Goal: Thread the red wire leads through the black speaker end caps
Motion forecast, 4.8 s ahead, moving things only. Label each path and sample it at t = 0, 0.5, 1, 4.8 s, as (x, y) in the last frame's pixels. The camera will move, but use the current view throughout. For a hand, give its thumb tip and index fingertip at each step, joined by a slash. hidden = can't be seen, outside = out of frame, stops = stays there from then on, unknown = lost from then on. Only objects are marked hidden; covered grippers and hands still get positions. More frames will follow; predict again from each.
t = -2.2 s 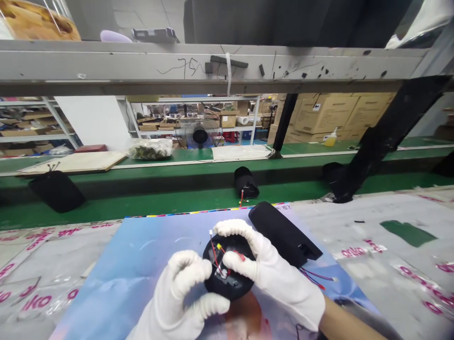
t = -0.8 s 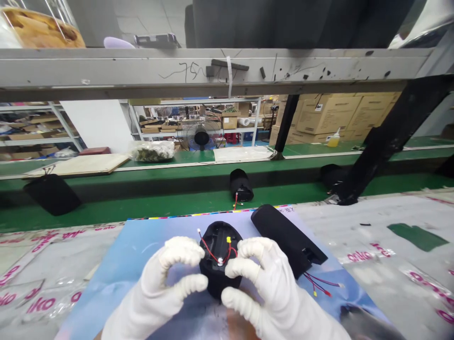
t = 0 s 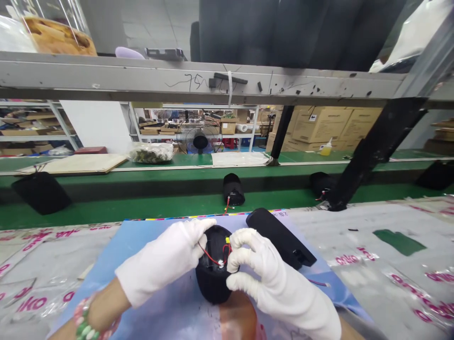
black fabric-covered speaker with red wires: (215, 265) (222, 255) (214, 260) (154, 182)
black fabric-covered speaker with red wires: (281, 237) (281, 237) (281, 237) (218, 256)
left hand: (204, 237)/(221, 230) (203, 234)/(222, 215) (216, 226)/(221, 225) (210, 251)/(210, 235)
right hand: (234, 271)/(233, 275) (233, 275)/(233, 271) (220, 302)/(234, 220) (222, 261)/(214, 246)

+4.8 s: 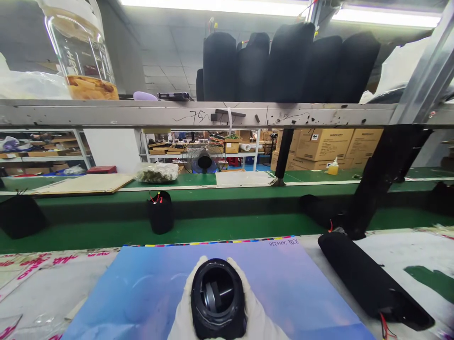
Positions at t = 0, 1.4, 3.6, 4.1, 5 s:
black fabric-covered speaker with red wires: (219, 298) (216, 308) (220, 321) (226, 305) (228, 304)
left hand: (210, 290)/(210, 269) (223, 335)/(202, 257) (194, 304)/(188, 250) outside/(195, 266) outside/(223, 332)
right hand: (223, 306)/(215, 284) (232, 297)/(215, 261) (245, 292)/(237, 261) (240, 334)/(242, 259) outside/(245, 320)

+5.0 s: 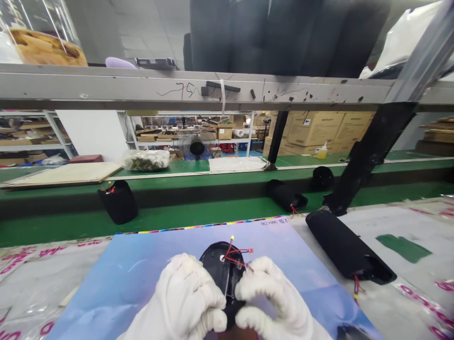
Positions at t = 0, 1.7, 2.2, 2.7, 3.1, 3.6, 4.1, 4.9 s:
black fabric-covered speaker with red wires: (223, 280) hidden (210, 290) (201, 281) (201, 279) (203, 283) (205, 282) (204, 286)
right hand: (243, 313)/(239, 293) (261, 245)/(248, 231) (225, 314)/(230, 312) (218, 296)/(215, 304) (222, 311)/(215, 296) (244, 279)/(236, 288) (228, 253)/(233, 263) (199, 240)/(193, 246)

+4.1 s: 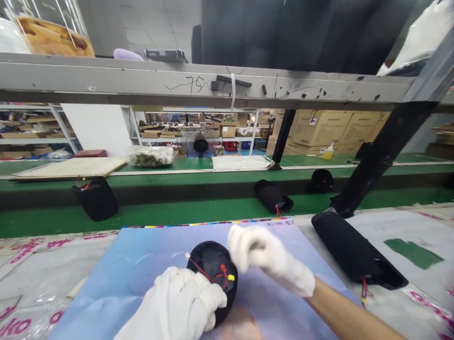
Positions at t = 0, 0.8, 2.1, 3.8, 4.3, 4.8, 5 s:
black fabric-covered speaker with red wires: (212, 280) (209, 288) (179, 200) stops
black fabric-covered speaker with red wires: (355, 250) (355, 250) (355, 250) hidden (211, 280) (208, 283) (207, 283)
left hand: (194, 297)/(215, 300) (193, 258)/(204, 242) (163, 279)/(175, 263) (212, 294)/(215, 259) (220, 322)/(194, 245) (213, 320)/(191, 248) (211, 320)/(189, 244)
right hand: (237, 252)/(241, 263) (205, 238)/(199, 243) (232, 236)/(221, 215) unknown

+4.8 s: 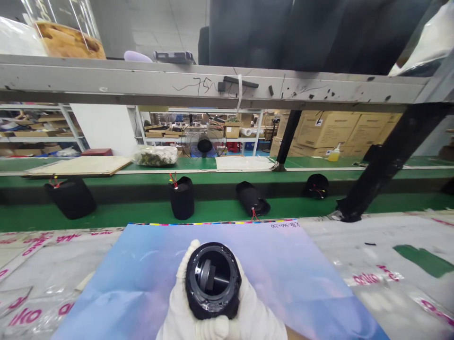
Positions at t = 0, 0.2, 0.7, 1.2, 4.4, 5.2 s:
black fabric-covered speaker with red wires: (213, 281) (212, 281) (211, 283) (213, 283) (218, 287) (218, 290)
left hand: (219, 318)/(195, 247) (216, 317)/(194, 243) (215, 293)/(198, 238) (202, 284)/(200, 248) (223, 308)/(219, 332) unknown
right hand: outside/(198, 255) outside/(215, 240) outside/(197, 245) (232, 257)/(213, 241) (229, 325)/(235, 324) (248, 314)/(258, 308)

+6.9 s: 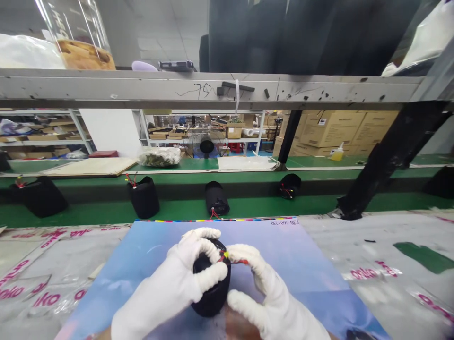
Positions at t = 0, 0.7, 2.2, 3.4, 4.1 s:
black fabric-covered speaker with red wires: (210, 278) (208, 277) (207, 271) (206, 268) (207, 275)
left hand: (220, 264)/(214, 269) (210, 258)/(210, 256) (213, 294)/(203, 272) (218, 308)/(223, 307) (186, 287)/(166, 244)
right hand: (235, 294)/(231, 259) (223, 293)/(222, 284) (224, 287)/(222, 288) (223, 263)/(228, 276) (218, 311)/(218, 233)

